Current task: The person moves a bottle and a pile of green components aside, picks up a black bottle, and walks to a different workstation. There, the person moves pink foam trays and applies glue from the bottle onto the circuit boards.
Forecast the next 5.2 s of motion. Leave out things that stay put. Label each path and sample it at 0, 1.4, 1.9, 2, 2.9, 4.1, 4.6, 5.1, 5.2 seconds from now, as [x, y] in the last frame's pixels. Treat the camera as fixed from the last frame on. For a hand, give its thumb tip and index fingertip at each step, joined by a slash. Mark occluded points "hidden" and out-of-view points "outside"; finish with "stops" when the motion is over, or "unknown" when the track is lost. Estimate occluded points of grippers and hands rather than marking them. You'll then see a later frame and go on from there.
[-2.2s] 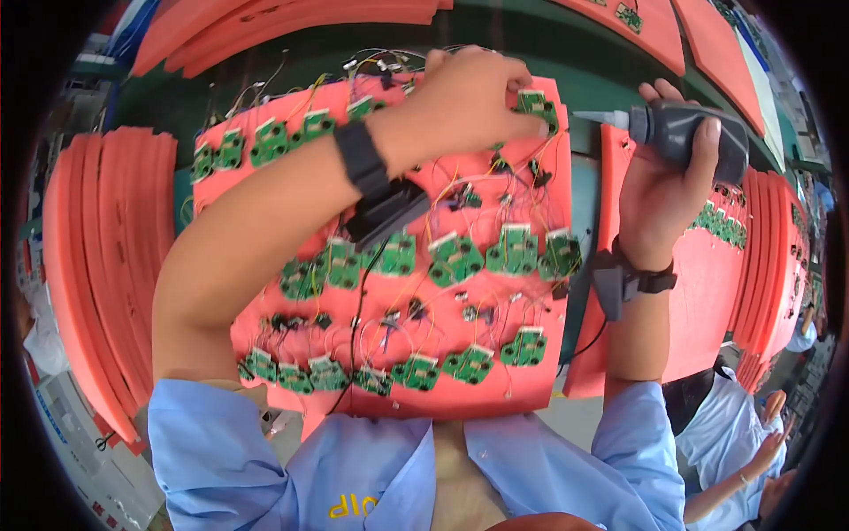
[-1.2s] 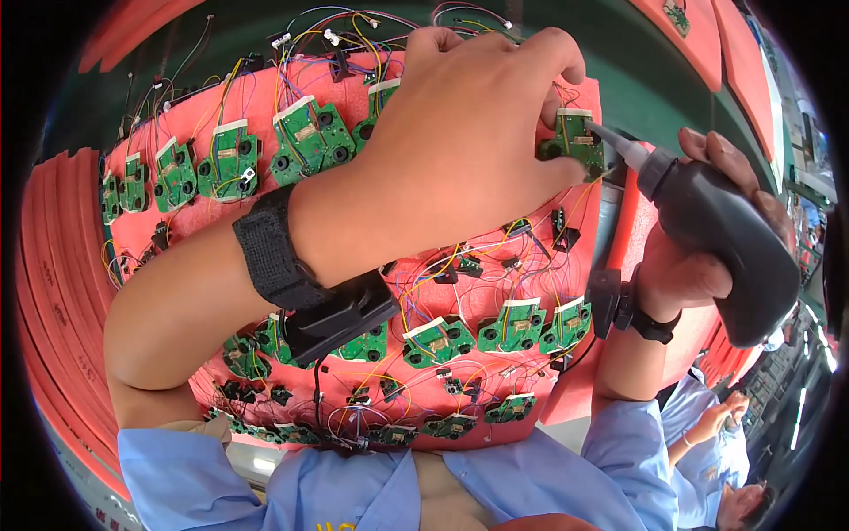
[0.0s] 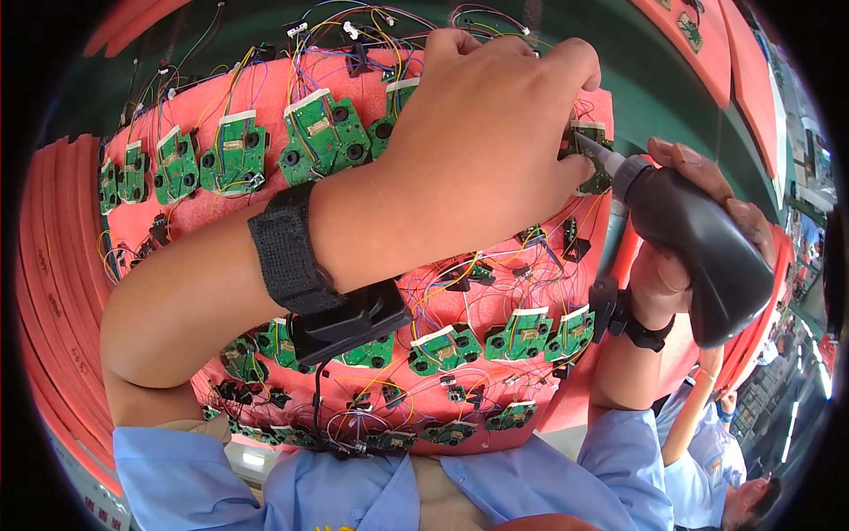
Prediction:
black glue bottle: [692, 239] [710, 241] [705, 233] [705, 232] [705, 235] [702, 274] stops
left hand: [569, 150]/[575, 95] [577, 157]/[584, 108] [564, 159]/[578, 112] [563, 157]/[578, 112] [562, 158]/[574, 111] [550, 177]/[580, 114] stops
right hand: [659, 306]/[733, 197] [684, 276]/[744, 187] [682, 254]/[737, 181] [674, 251]/[734, 179] [672, 249]/[729, 183] [680, 325]/[738, 218] [666, 327]/[729, 226] [653, 298]/[708, 214] [672, 305]/[728, 218]

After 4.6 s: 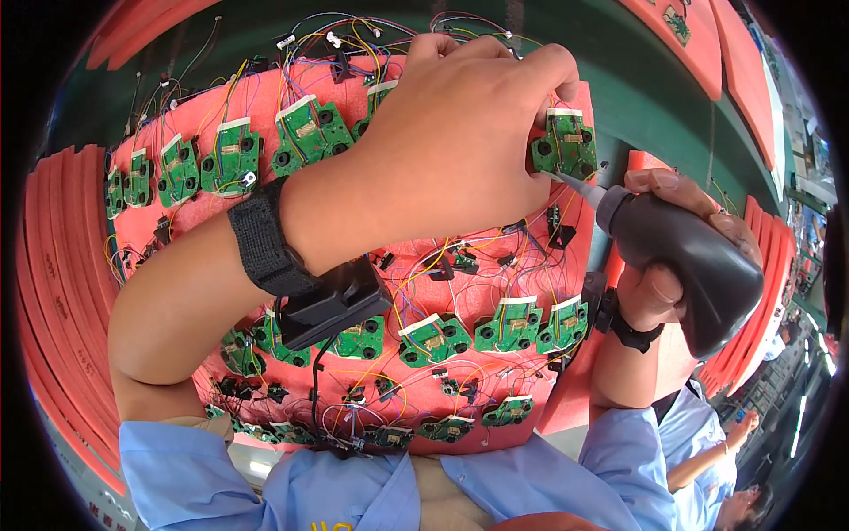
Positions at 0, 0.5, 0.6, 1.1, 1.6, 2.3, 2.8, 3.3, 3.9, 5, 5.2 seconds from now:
black glue bottle: [686, 259] [688, 260] [687, 257] [689, 261] [705, 260] [696, 258] [699, 264] [755, 188] [694, 165] [672, 172] [667, 170]
left hand: [536, 172]/[558, 106] [535, 168]/[559, 105] [536, 170]/[556, 108] [533, 173]/[556, 109] [535, 172]/[558, 109] [536, 172]/[561, 111] [533, 169]/[560, 103] [453, 160]/[444, 115] [467, 140]/[449, 122] [469, 206]/[480, 155] [467, 205]/[479, 157]
right hand: [654, 314]/[716, 208] [641, 286]/[695, 198] [659, 292]/[715, 201] [657, 323]/[722, 215] [682, 298]/[748, 219] [664, 289]/[720, 210] [669, 290]/[727, 211] [783, 229]/[756, 108] [706, 234]/[704, 58] [665, 231]/[686, 69] [594, 240]/[656, 71]

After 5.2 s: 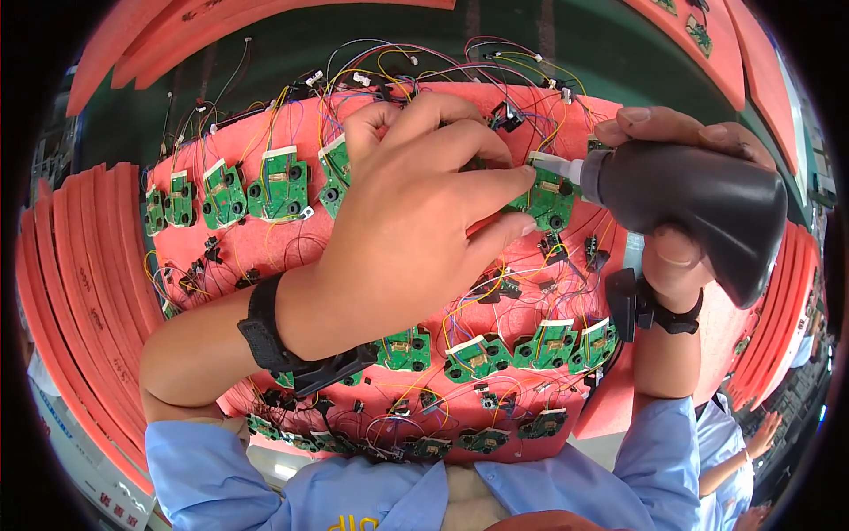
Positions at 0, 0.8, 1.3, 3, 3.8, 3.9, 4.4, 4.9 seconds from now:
black glue bottle: [690, 199] [687, 200] [689, 200] [704, 200] [736, 140] [704, 144] [603, 164] [572, 154]
left hand: [507, 228]/[518, 183] [513, 232]/[517, 186] [512, 230]/[517, 184] [513, 228]/[517, 183] [407, 189]/[411, 121] [412, 184]/[410, 115] [416, 183]/[386, 126] [415, 177]/[383, 126]
right hand: [625, 267]/[679, 98] [634, 252]/[680, 107] [643, 235]/[682, 109] [682, 220]/[701, 134] [787, 166]/[702, 45] [735, 241]/[662, 17] [583, 304]/[617, 38] [535, 281]/[579, 44]

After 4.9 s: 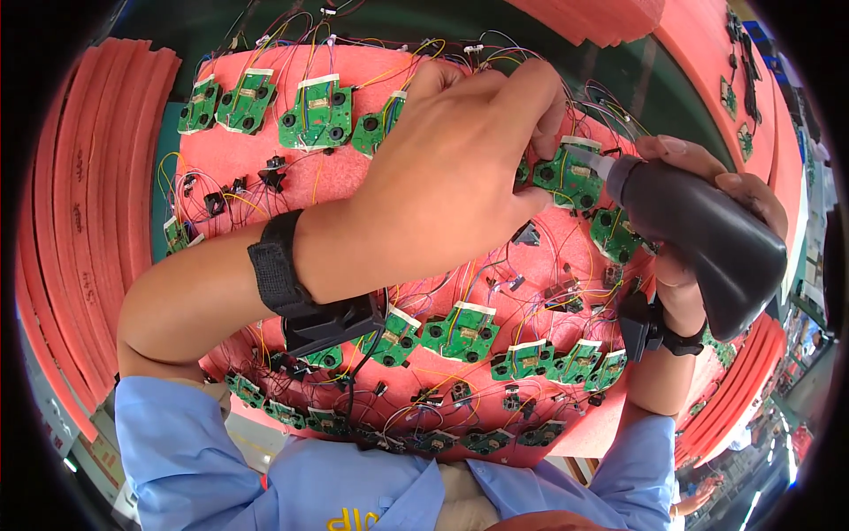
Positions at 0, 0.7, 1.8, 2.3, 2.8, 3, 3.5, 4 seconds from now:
black glue bottle: [700, 228] [704, 234] [725, 241] [718, 234] [719, 236] [719, 237] [725, 254] [712, 261]
left hand: [527, 181]/[542, 129] [528, 191]/[541, 133] [524, 193]/[528, 136] [525, 192]/[526, 137] [525, 195]/[525, 141] [523, 194]/[524, 140] [520, 194]/[532, 147] [525, 200]/[546, 151]
right hand: [658, 301]/[720, 161] [648, 286]/[720, 169] [689, 271]/[749, 170] [643, 257]/[718, 162] unknown

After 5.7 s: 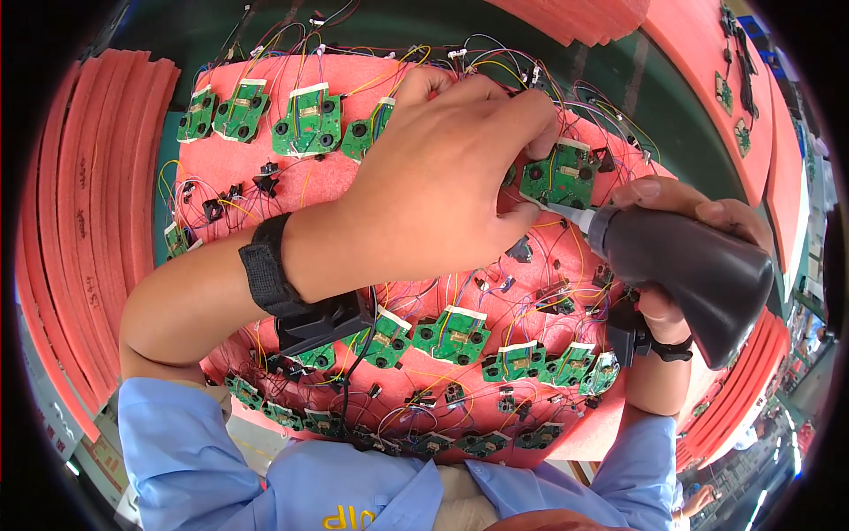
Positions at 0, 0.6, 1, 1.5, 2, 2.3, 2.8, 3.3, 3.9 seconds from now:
black glue bottle: [686, 265] [697, 262] [692, 261] [693, 259] [721, 168] [770, 389] [665, 522] [700, 399] [694, 373]
right hand: [622, 341]/[704, 199] [643, 291]/[711, 183] [624, 287]/[702, 193] [618, 278]/[693, 187] [758, 173]/[713, 117] [779, 411]/[788, 342] outside/[699, 500] [710, 453]/[728, 348] [714, 414]/[711, 329]

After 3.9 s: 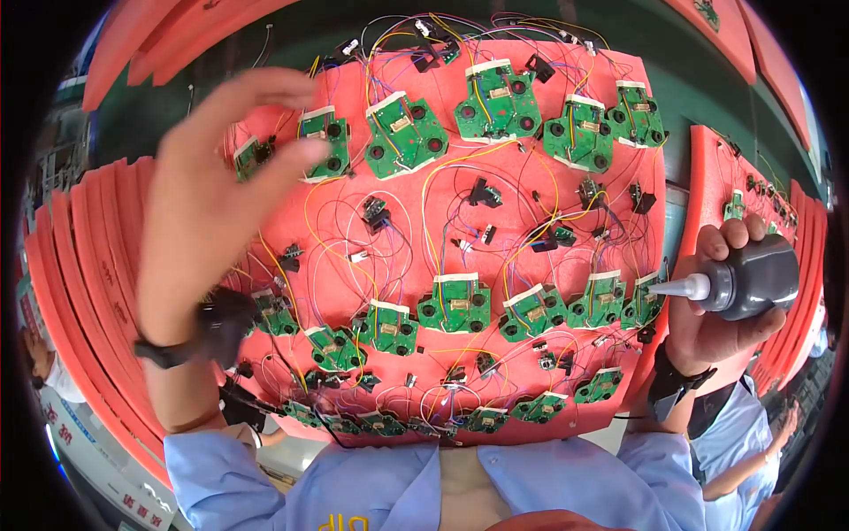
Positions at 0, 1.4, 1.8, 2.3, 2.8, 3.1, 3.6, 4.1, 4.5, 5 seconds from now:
black glue bottle: [746, 279] [495, 201] [462, 210] [435, 221] [464, 224] [463, 216] [429, 227] [472, 221] [466, 223] [564, 181]
left hand: [311, 156]/[295, 92] [388, 147]/[404, 99] [392, 153]/[393, 41] [393, 151]/[390, 40] [394, 150]/[384, 52] [395, 153]/[395, 41] [394, 153]/[391, 41] [396, 152]/[390, 40] [395, 156]/[394, 45] [395, 153]/[398, 46]
right hand: [779, 326]/[750, 220] [516, 403]/[459, 62] [484, 382]/[408, 87] [455, 349]/[383, 119] [457, 322]/[426, 110] [466, 336]/[422, 105] [448, 354]/[386, 127] [463, 322]/[429, 118] [465, 356]/[439, 104] [554, 349]/[576, 54]

